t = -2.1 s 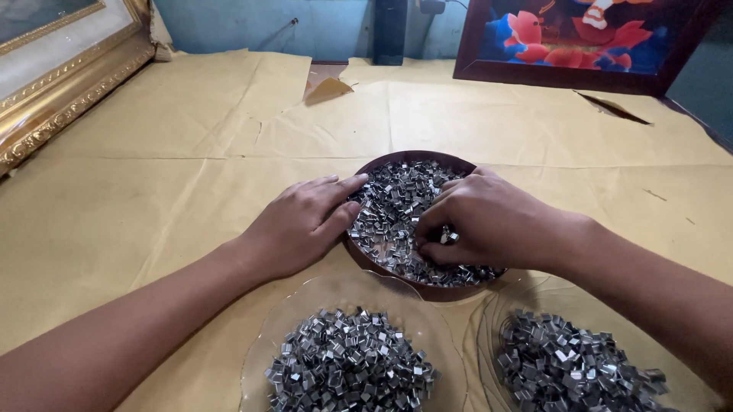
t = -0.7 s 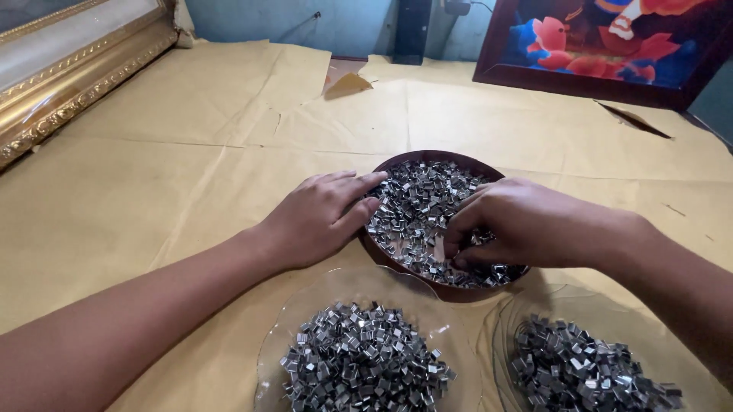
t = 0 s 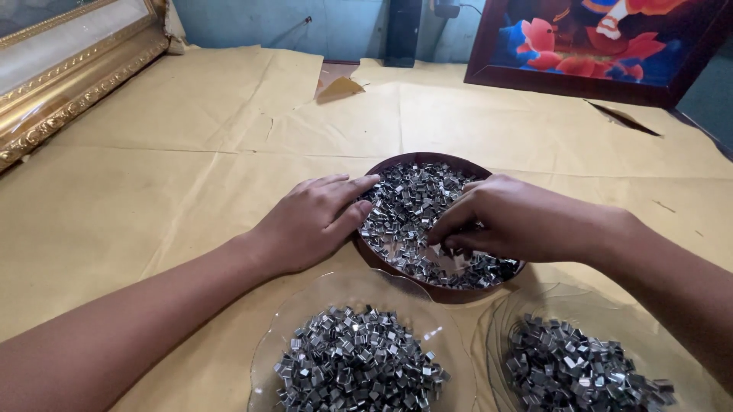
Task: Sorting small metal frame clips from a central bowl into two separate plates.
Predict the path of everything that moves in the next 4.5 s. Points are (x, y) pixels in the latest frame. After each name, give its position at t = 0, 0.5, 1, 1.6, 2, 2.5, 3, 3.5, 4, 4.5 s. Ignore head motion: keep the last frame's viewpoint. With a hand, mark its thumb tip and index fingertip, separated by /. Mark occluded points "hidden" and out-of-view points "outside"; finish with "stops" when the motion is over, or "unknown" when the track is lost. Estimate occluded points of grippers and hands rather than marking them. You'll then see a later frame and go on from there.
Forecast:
right hand: (450, 245)/(426, 245) (422, 265)/(407, 259) (423, 271)/(403, 259) (424, 254)/(417, 254) (449, 235)/(438, 239) (418, 253)/(417, 244) (422, 259)/(405, 254) (425, 257)/(405, 261) (427, 260)/(412, 251) (430, 254)/(418, 239)

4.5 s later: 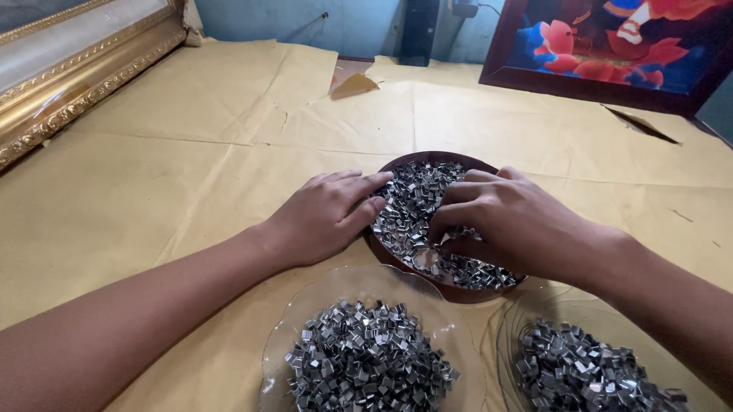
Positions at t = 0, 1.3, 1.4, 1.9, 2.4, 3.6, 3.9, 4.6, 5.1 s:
small metal frame clip: hidden hidden (429, 248) (414, 300) hidden hidden hidden hidden hidden
right hand: (443, 254)/(431, 238) (431, 257)/(427, 247) (434, 250)/(433, 240) (415, 292)/(408, 297) (445, 221)/(430, 217) (430, 256)/(411, 248) (426, 257)/(417, 247) (412, 253)/(405, 250) (426, 244)/(419, 232)

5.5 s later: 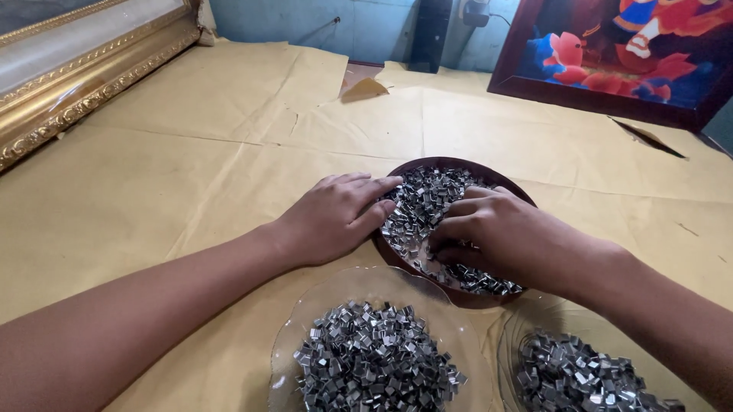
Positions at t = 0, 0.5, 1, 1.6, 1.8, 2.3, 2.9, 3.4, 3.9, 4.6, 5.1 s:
left hand: (392, 205)/(399, 181) (391, 206)/(399, 182) (392, 207)/(400, 181) (391, 205)/(401, 179) (392, 205)/(399, 181) (390, 206)/(400, 181) (390, 208)/(398, 182) (392, 206)/(399, 180) (390, 205)/(402, 178) (393, 204)/(406, 181) (409, 236)/(429, 244)
right hand: (434, 264)/(431, 252) (422, 258)/(414, 253) (459, 261)/(393, 243) (429, 252)/(419, 243) (432, 251)/(425, 245) (414, 252)/(400, 243) (430, 227)/(426, 223) (422, 231)/(406, 217) (465, 232)/(404, 249) (495, 233)/(431, 240) (539, 217)/(500, 237)

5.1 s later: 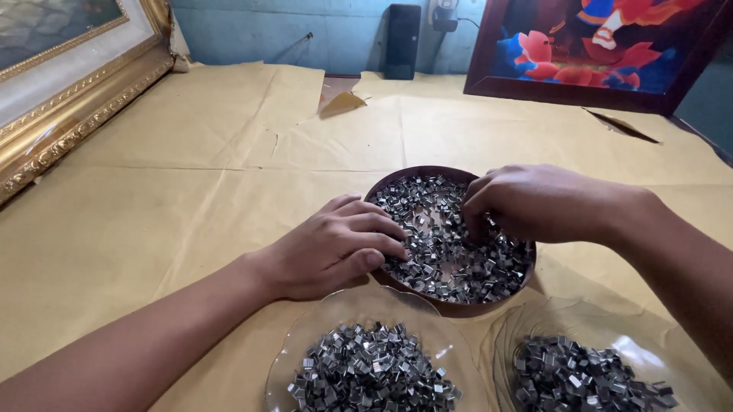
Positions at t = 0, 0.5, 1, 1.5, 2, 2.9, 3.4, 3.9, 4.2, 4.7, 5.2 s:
left hand: (382, 255)/(406, 257) (376, 244)/(399, 245) stops
right hand: (512, 219)/(478, 241) (472, 239)/(446, 234) (457, 249)/(441, 249) (436, 276)/(434, 273) (429, 266)/(444, 271) (433, 263)/(432, 258) (430, 267)/(439, 257) (444, 272)/(411, 260) (439, 274)/(414, 265) (421, 265)/(403, 268) (437, 262)/(441, 251)

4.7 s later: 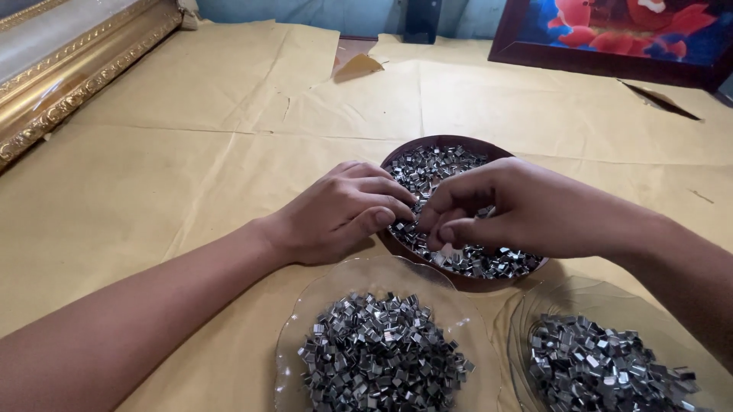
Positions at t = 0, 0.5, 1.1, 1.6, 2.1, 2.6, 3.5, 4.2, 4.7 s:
left hand: (392, 212)/(414, 219) (389, 213)/(413, 217) (389, 213)/(411, 219) (418, 207)/(417, 205) (467, 225)/(465, 218) (468, 221)/(482, 219) (451, 282)/(477, 285) (532, 210)/(560, 199) (580, 348)/(603, 338)
right hand: (437, 235)/(418, 238) (452, 235)/(457, 224) (433, 270)/(437, 276) (504, 121)/(505, 146) (515, 130)/(516, 159) (513, 128)/(513, 154) (506, 133)/(505, 163) (508, 133)/(528, 164) (513, 134)/(510, 165)

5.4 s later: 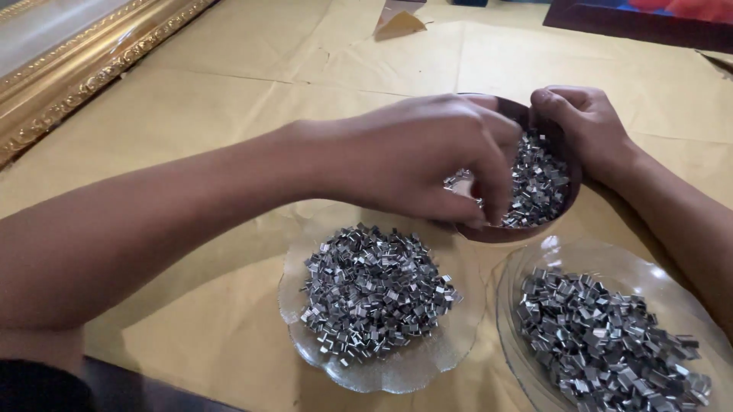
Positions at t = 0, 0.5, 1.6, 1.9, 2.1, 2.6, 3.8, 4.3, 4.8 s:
left hand: (481, 220)/(495, 227) (405, 272)/(409, 267) (493, 184)/(500, 184) (490, 187)/(501, 186) (484, 187)/(495, 188) (472, 178)/(486, 180) (440, 212)/(460, 211) (481, 181)/(495, 180) (478, 191)/(483, 192)
right hand: (535, 93)/(536, 129) (536, 95)/(534, 129) (542, 90)/(540, 122) (537, 90)/(540, 120) (535, 90)/(537, 116) (535, 90)/(537, 118) (531, 92)/(530, 125) (533, 90)/(532, 111) (533, 85)/(535, 114)

